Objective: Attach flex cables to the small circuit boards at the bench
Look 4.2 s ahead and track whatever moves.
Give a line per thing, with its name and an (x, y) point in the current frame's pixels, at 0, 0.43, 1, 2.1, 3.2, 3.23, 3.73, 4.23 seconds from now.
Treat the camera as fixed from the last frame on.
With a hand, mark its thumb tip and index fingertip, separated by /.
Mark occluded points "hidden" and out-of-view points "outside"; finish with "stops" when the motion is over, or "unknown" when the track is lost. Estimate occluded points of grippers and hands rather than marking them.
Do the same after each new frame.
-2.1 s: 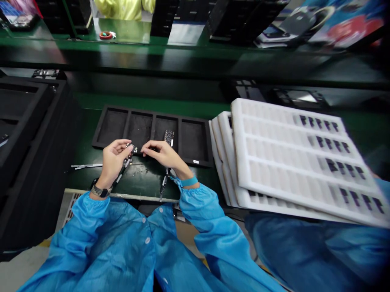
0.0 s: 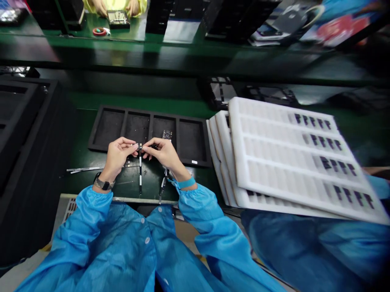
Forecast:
small circuit board with flex cable: (140, 150) (140, 143) (111, 122) (117, 124) (135, 133) (135, 133) (138, 139) (141, 140)
left hand: (142, 145)/(134, 144) (142, 137)/(135, 136) (110, 121)/(106, 118) (115, 124)/(114, 117) (137, 133)/(132, 126) (137, 133)/(132, 127) (143, 136)/(135, 133) (143, 139)/(135, 136)
right hand: (141, 148)/(143, 149) (147, 136)/(152, 143) (138, 125)/(136, 126) (145, 121)/(145, 121) (143, 140)/(143, 141) (143, 140)/(143, 142) (141, 141)/(141, 145) (141, 142)/(141, 144)

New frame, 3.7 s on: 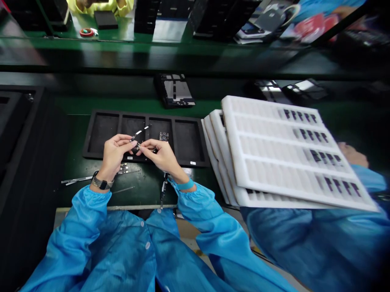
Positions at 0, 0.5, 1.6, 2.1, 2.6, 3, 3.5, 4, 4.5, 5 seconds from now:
small circuit board with flex cable: (135, 147) (141, 146) hidden (170, 81) (71, 87) stops
left hand: (139, 143)/(131, 139) (140, 145)/(132, 142) (139, 60)/(137, 45) (158, 97)/(161, 96) (128, 155)/(126, 155) (123, 170)/(124, 165) (123, 171)/(124, 169) (123, 166)/(122, 169) (125, 175)/(126, 177) (126, 170)/(126, 170)
right hand: (138, 148)/(138, 151) (138, 148)/(139, 150) (168, 123)/(168, 119) (173, 123)/(171, 120) (166, 123)/(169, 125) (154, 131)/(155, 134) (153, 132)/(153, 135) (146, 140)/(147, 143) (142, 146)/(144, 147) (138, 155)/(140, 156)

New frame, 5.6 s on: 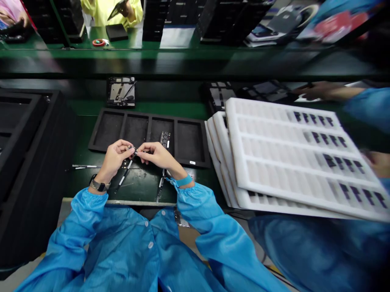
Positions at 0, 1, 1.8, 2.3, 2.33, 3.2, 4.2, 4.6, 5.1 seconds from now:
small circuit board with flex cable: (133, 153) (119, 147) (111, 143) (112, 144) (112, 145) (95, 133) (115, 126) (120, 127) (131, 137)
left hand: (139, 150)/(132, 148) (124, 143)/(121, 140) (115, 139)/(114, 136) (116, 139)/(114, 135) (116, 139)/(114, 135) (97, 131)/(94, 125) (117, 128)/(115, 121) (124, 130)/(121, 125) (136, 137)/(131, 134)
right hand: (135, 155)/(137, 157) (153, 134)/(152, 133) (144, 134)/(143, 131) (144, 134)/(142, 132) (144, 134)/(142, 133) (142, 131)/(142, 128) (144, 136)/(145, 136) (138, 139)/(142, 141) (134, 141)/(138, 144)

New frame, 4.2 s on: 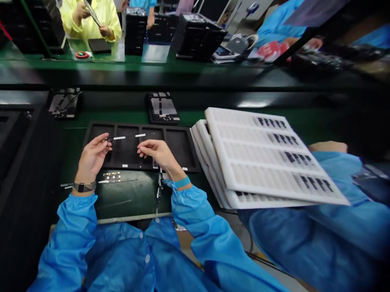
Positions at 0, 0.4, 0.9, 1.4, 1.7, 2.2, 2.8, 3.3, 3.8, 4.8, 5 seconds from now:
small circuit board with flex cable: (108, 142) (114, 143) (123, 152) (124, 153) (124, 154) (126, 147) (139, 109) (97, 115) stops
small circuit board with flex cable: hidden hidden hidden hidden hidden hidden (122, 177) (120, 179) (118, 173) (115, 187) (115, 186)
left hand: (109, 142)/(106, 135) (116, 143)/(113, 138) (129, 149)/(124, 146) (134, 150)/(124, 147) (133, 150)/(125, 148) (127, 140)/(121, 136) (134, 111)/(135, 111) (111, 175)/(109, 174) (111, 169)/(110, 166) (117, 187)/(117, 184) (117, 188)/(119, 183)
right hand: (137, 148)/(138, 148) (132, 152)/(135, 153) (128, 155)/(131, 156) (128, 156)/(132, 157) (129, 155)/(131, 156) (132, 151)/(134, 147) (191, 167)/(185, 171) (332, 194)/(320, 199) (317, 136)/(315, 135) unknown

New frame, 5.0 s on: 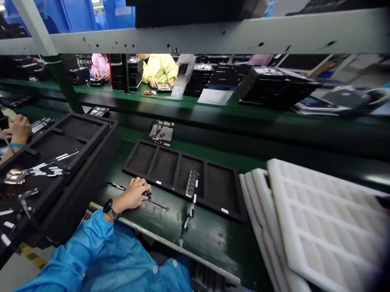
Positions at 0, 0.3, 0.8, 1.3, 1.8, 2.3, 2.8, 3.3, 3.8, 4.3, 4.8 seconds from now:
small circuit board with flex cable: (147, 194) (148, 196) (148, 193) (149, 193) (150, 194) (148, 190) (170, 166) (181, 174) (177, 177) stops
small black flex connector: hidden hidden hidden (229, 172) (220, 186) (216, 188) (185, 176) (181, 177) stops
left hand: (146, 198)/(149, 194) (147, 198)/(150, 195) (146, 194)/(150, 193) (146, 193)/(151, 190) (150, 197)/(152, 196) (146, 188)/(145, 189) (174, 170)/(170, 163) (182, 173)/(177, 171) (184, 178)/(178, 174) (185, 178)/(177, 175) (179, 174)/(175, 171)

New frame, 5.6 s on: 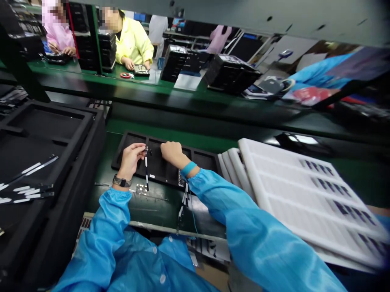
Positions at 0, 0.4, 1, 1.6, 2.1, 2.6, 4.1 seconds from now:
small circuit board with flex cable: (146, 152) (148, 152) (143, 147) (148, 149) (157, 153) (163, 159) (169, 166)
left hand: (147, 148)/(145, 146) (149, 149)/(146, 147) (142, 147)/(142, 141) (149, 149)/(146, 145) (157, 153)/(155, 149) (166, 157)/(162, 152) (171, 164)/(166, 161)
right hand: (165, 151)/(163, 152) (167, 154)/(165, 152) (173, 147)/(176, 147) (180, 162)/(179, 160) (176, 165)/(173, 165) (173, 165)/(170, 168) (172, 168)/(170, 170)

